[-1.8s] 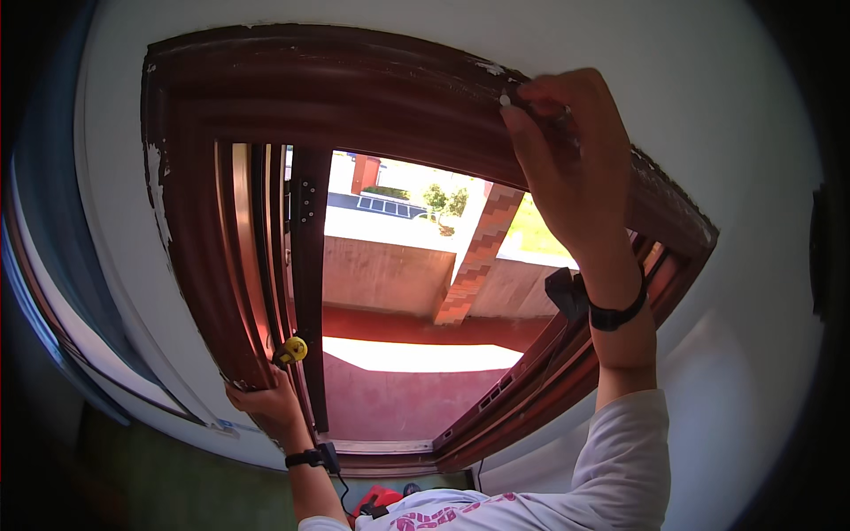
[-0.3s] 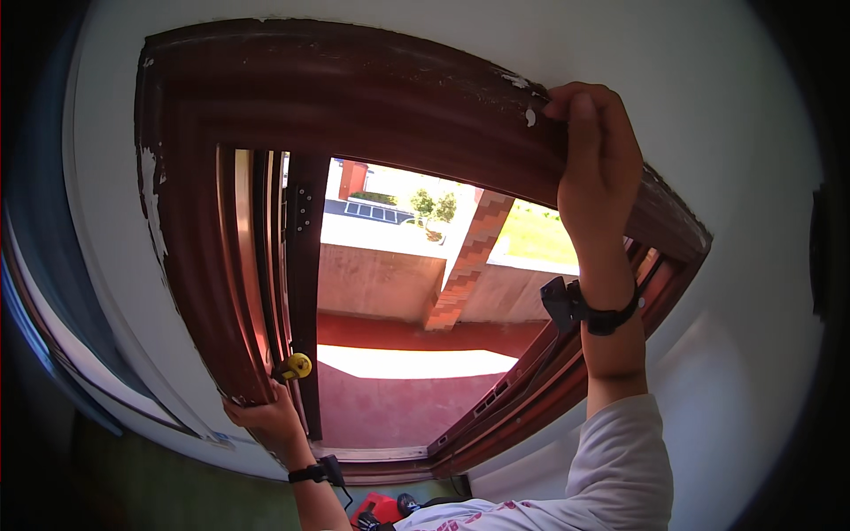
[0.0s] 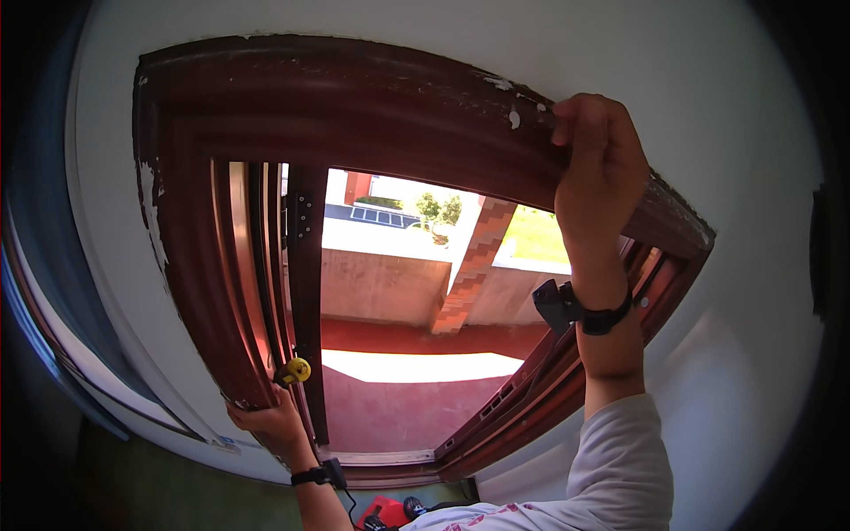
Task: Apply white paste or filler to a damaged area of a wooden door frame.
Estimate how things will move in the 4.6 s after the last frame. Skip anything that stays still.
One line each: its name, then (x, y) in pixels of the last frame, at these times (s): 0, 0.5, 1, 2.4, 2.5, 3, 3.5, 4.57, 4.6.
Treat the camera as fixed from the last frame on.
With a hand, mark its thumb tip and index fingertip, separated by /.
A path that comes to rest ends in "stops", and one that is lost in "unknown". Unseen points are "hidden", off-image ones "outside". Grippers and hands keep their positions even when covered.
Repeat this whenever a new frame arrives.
left hand: (270, 385)/(226, 401) (273, 382)/(228, 396) (271, 386)/(227, 400) (272, 388)/(226, 402) (269, 387)/(226, 402) (272, 382)/(227, 396) (272, 385)/(226, 399) (251, 383)/(208, 358) (260, 363)/(217, 326)
right hand: (584, 98)/(556, 108) (453, 359)/(445, 326) (503, 146)/(514, 99) (493, 143)/(502, 115) (493, 144)/(501, 107) (504, 144)/(505, 109) (478, 135)/(471, 87) (522, 304)/(524, 274) (512, 316)/(512, 287)

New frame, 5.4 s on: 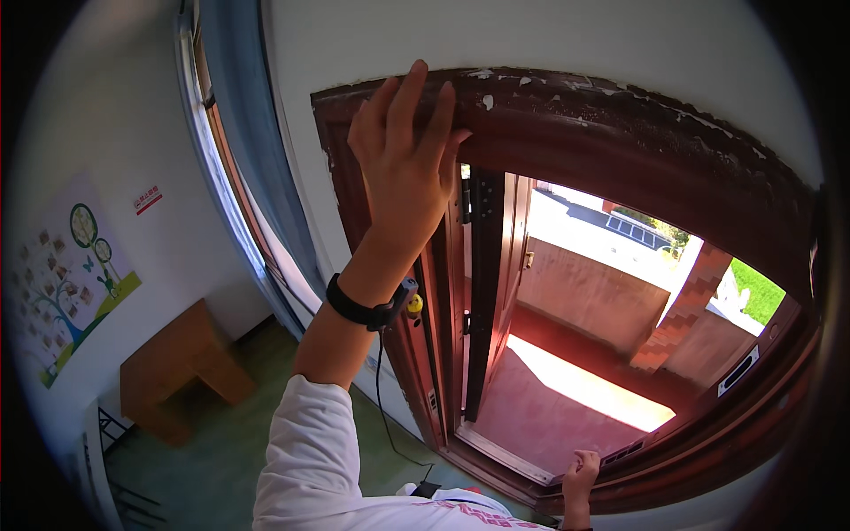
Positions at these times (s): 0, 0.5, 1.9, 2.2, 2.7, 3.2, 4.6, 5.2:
left hand: (466, 130)/(451, 93) (473, 132)/(453, 82) (453, 125)/(437, 83) (448, 118)/(439, 85) (434, 128)/(426, 91) (466, 212)/(450, 210) (450, 86)/(420, 73) (428, 79)/(409, 71)
right hand: (578, 461)/(577, 451) (572, 460)/(569, 452) (553, 466)/(551, 460) (550, 467)/(546, 460) (552, 466)/(549, 460) (556, 464)/(551, 460) (543, 473)/(537, 473) (543, 472)/(538, 472)

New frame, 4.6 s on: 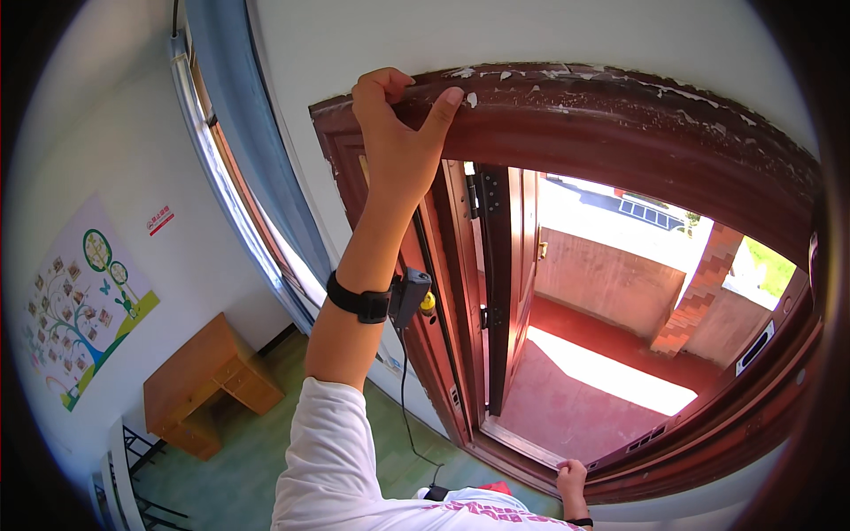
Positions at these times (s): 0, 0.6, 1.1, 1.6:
left hand: (441, 87)/(410, 78) (418, 83)/(399, 77) (415, 79)/(400, 74) (464, 133)/(455, 74)

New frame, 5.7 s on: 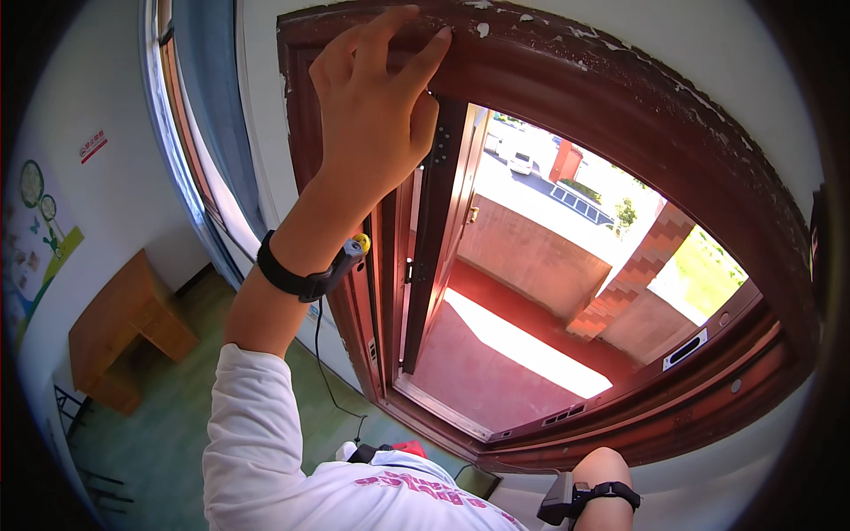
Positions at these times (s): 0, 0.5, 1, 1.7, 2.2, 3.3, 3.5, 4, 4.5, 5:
left hand: (415, 81)/(462, 41) (401, 90)/(443, 42) (413, 82)/(445, 37) (446, 19)/(439, 10) (404, 13)/(404, 5) (380, 63)/(375, 59) (363, 178)/(367, 168) (396, 312)/(388, 317) (358, 321)/(358, 321) (346, 299)/(351, 300)

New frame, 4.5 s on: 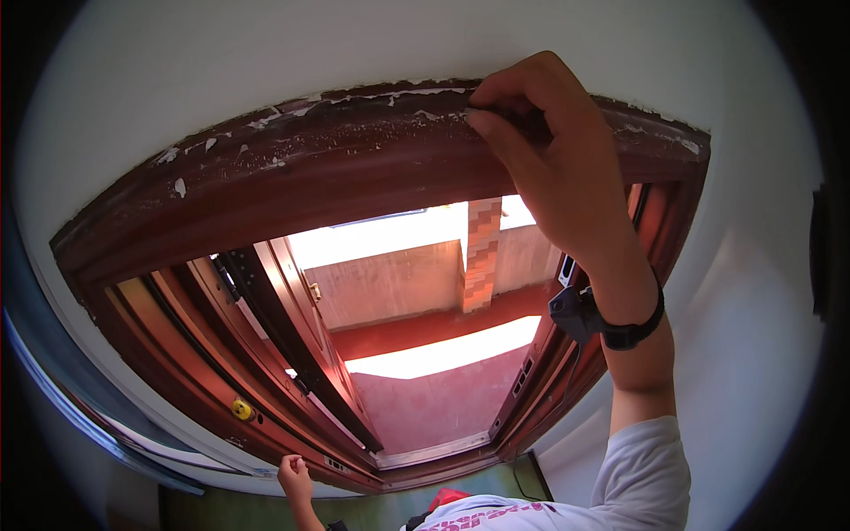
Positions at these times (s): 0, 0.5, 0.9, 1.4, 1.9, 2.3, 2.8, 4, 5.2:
left hand: (299, 457)/(298, 457) (274, 449)/(278, 446) (219, 437)/(209, 433) (202, 406)/(175, 403) (198, 407)/(171, 406) (202, 398)/(174, 404) (203, 400)/(172, 408) (203, 408)/(176, 412) (208, 406)/(183, 411)
right hand: (487, 116)/(493, 100) (521, 180)/(521, 178) (542, 330)/(548, 326) (638, 213)/(645, 206) (614, 139)/(624, 123) (617, 137)/(624, 116) (623, 119)/(631, 113) (627, 115)/(639, 125) (636, 133)/(641, 119)

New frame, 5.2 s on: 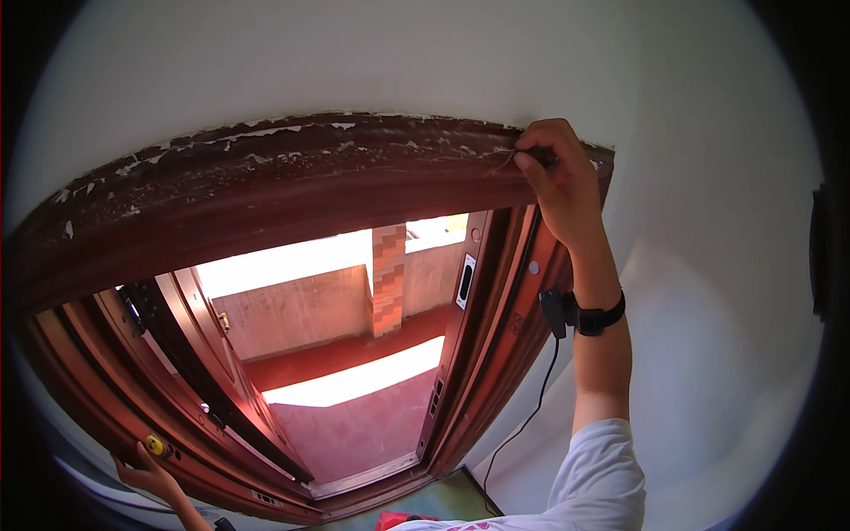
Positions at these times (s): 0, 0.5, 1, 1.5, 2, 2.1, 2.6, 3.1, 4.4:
clear plastic film strip: (511, 157) (518, 163) (526, 166) (510, 156) (520, 139) (531, 137) (548, 182) (525, 158) (535, 153)
right hand: (519, 158)/(526, 143) (531, 162)/(533, 156) (538, 160)/(538, 148) (511, 158)/(517, 172) (530, 129)/(524, 144) (543, 121)/(535, 133) (558, 186)/(551, 187) (533, 158)/(535, 153) (557, 150)/(547, 154)

